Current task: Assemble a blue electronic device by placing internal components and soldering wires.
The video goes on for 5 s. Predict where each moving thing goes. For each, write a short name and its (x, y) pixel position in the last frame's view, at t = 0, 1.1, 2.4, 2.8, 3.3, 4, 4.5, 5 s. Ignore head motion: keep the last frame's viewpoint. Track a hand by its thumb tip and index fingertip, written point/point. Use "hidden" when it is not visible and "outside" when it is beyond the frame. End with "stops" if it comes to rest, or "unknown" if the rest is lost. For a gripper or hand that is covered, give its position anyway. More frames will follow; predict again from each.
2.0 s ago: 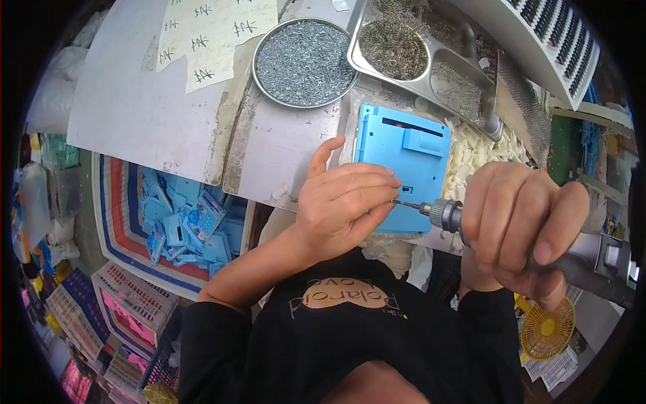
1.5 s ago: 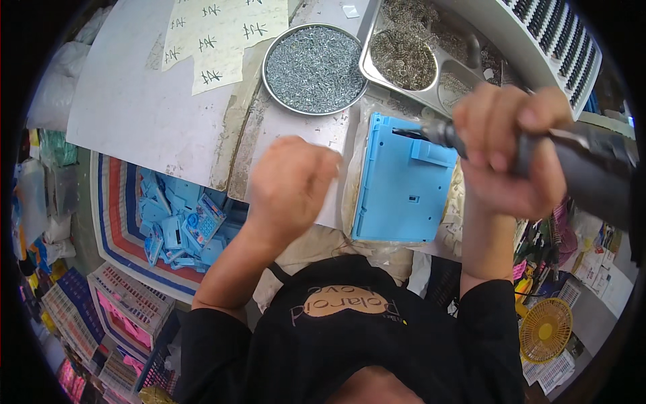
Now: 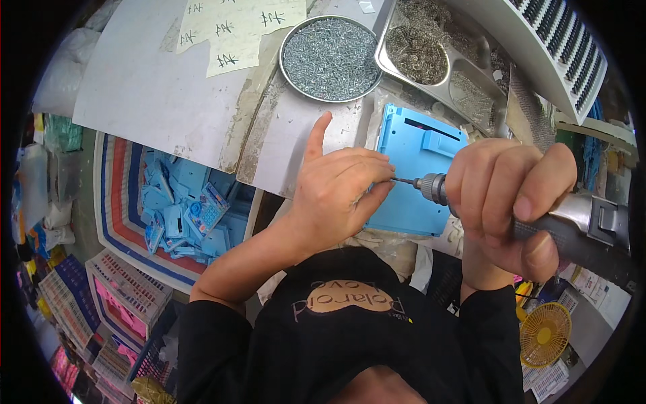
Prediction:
grey electric screwdriver: (545, 220) (460, 293) (466, 343) (575, 246) (564, 268) (596, 249) (611, 197) (614, 193)
closed blue plastic device: (416, 170) (416, 170) (422, 166) (409, 172) (407, 172) (145, 206) hidden hidden
left hand: (379, 182)/(388, 177) (336, 96)/(324, 93) (367, 216)/(391, 199) (404, 200)/(430, 183) (402, 201)/(427, 184) (147, 224)/(147, 233) outside outside
right hand: (540, 262)/(533, 205) (392, 263)/(416, 235) (388, 287)/(402, 280) (540, 214)/(539, 196) (521, 246)/(519, 236) (577, 218)/(572, 199) (584, 200)/(579, 146) (590, 190)/(586, 146)

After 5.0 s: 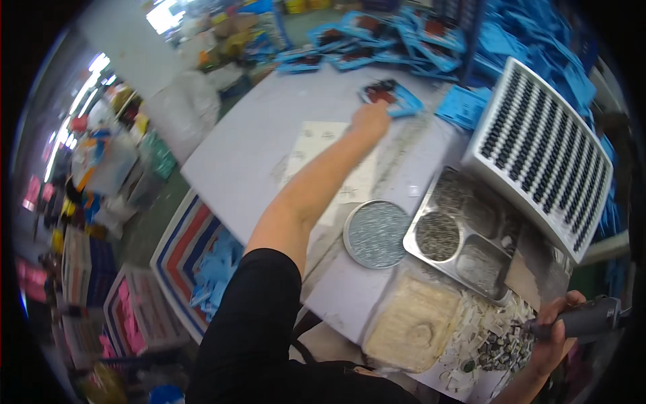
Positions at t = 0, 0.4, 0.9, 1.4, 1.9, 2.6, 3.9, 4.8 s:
grey electric screwdriver: (577, 321) (577, 245) stops
open blue casing with circuit board: (392, 98) (376, 262) (422, 342) (417, 318) (420, 331) (419, 330) (417, 327) hidden
left hand: (387, 117)/(384, 109) (373, 266)/(369, 250) (405, 349)/(405, 335) (388, 336)/(390, 326) (371, 355)/(370, 347) (401, 361)/(408, 359) (362, 352)/(369, 346) unknown
right hand: (560, 327)/(570, 287) (478, 318)/(440, 301) (479, 329)/(488, 298) (451, 322)/(459, 302) (441, 339)/(444, 322) outside (433, 326)/(437, 321) (432, 319)/(437, 318)

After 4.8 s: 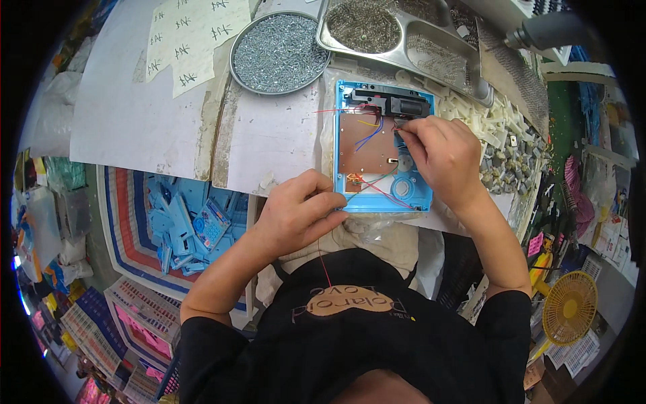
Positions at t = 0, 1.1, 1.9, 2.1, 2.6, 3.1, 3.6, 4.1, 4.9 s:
open blue casing with circuit board: hidden (370, 151) (370, 149) (368, 145) (366, 146) (372, 148) (368, 150) (384, 146) (384, 146)
small round black speaker: hidden hidden (420, 182) (400, 193) (383, 197) (401, 188) stops
white plastic lever piece: hidden hidden hidden hidden hidden hidden hidden (476, 128) (508, 177)
right hand: (403, 136)/(410, 132) (563, 78)/(560, 73) (430, 187)/(432, 177) (411, 192)/(412, 183) (387, 207)/(393, 198) (416, 200)/(409, 183) (459, 165)/(461, 153) (471, 131)/(481, 124) (499, 173)/(513, 177)

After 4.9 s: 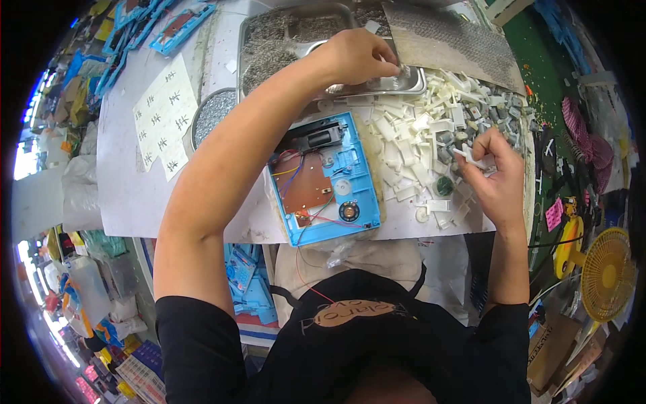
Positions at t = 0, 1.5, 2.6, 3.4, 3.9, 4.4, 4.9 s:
white plastic lever piece: (472, 160) (379, 233) (369, 187) (347, 188) (359, 188) (354, 185) (345, 189)
left hand: (382, 68)/(373, 64) (349, 213)/(358, 206) (326, 180)/(320, 175) (328, 178)/(325, 173) (331, 180)/(324, 175) (328, 188)/(324, 184) (325, 188)/(322, 184)
right hand: (461, 159)/(478, 157) (396, 240)/(386, 222) (392, 192)/(382, 176) (386, 196)/(368, 183) (387, 194)/(371, 180) (375, 193)/(365, 176) (370, 193)/(355, 182)

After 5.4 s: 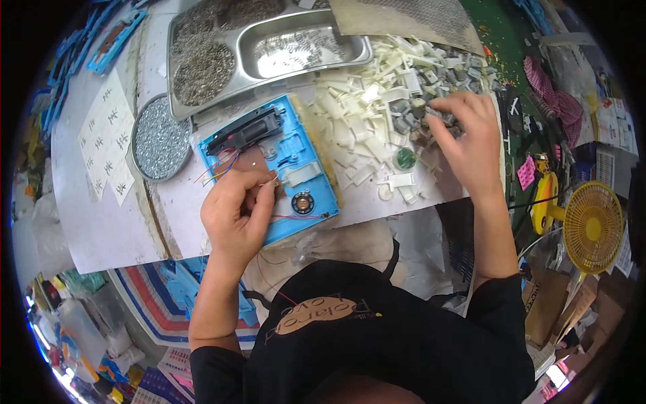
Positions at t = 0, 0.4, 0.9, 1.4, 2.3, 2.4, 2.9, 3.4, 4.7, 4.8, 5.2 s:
small metal motor: (434, 114) (385, 177) (432, 183) (451, 176) (419, 162) (423, 158) (332, 205) (348, 201) (306, 282) (323, 277) (374, 293)
left hand: (267, 183)/(264, 179) (364, 189)/(344, 170) (432, 83)/(398, 90) (408, 13)/(401, 11) (324, 218)/(330, 207) (324, 224)/(328, 214) (323, 227)/(310, 203) (327, 222)/(320, 213) (301, 282)/(286, 293) (314, 279)/(302, 289) (353, 297)/(353, 294)
right hand: (425, 128)/(428, 110) (378, 185)/(378, 159) (438, 210)/(444, 192) (443, 199)/(443, 146) (424, 162)/(406, 139) (428, 166)/(411, 142) (339, 223)/(317, 185) (357, 206)/(347, 177) (470, 281)/(474, 269) (501, 270)/(504, 266) (513, 256)/(513, 252)

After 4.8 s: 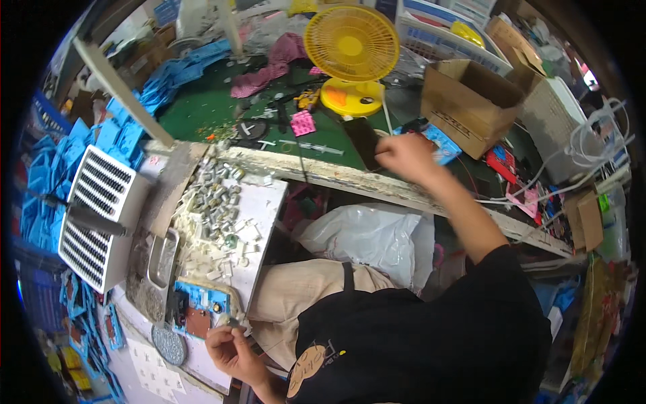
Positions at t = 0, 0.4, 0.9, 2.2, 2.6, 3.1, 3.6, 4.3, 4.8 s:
small metal motor: (235, 324) (244, 305) (236, 315) (280, 402) (271, 391) (268, 382) (283, 402) (221, 399) (220, 351)
open blue casing with circuit board: (434, 143) hidden hidden outside outside outside outside outside outside
left hand: (235, 329)/(230, 337) (250, 318)/(244, 317) (247, 325)/(242, 327) (291, 403)/outside (282, 394)/(282, 398) (279, 386)/(277, 389) (293, 403)/outside (238, 400)/outside (231, 358)/(227, 365)
right hand: (383, 163)/(385, 158) (417, 131)/(415, 129) (416, 123)/(418, 120) outside (234, 400)/(227, 403) outside outside (222, 397)/(212, 403) (230, 348)/(209, 352)

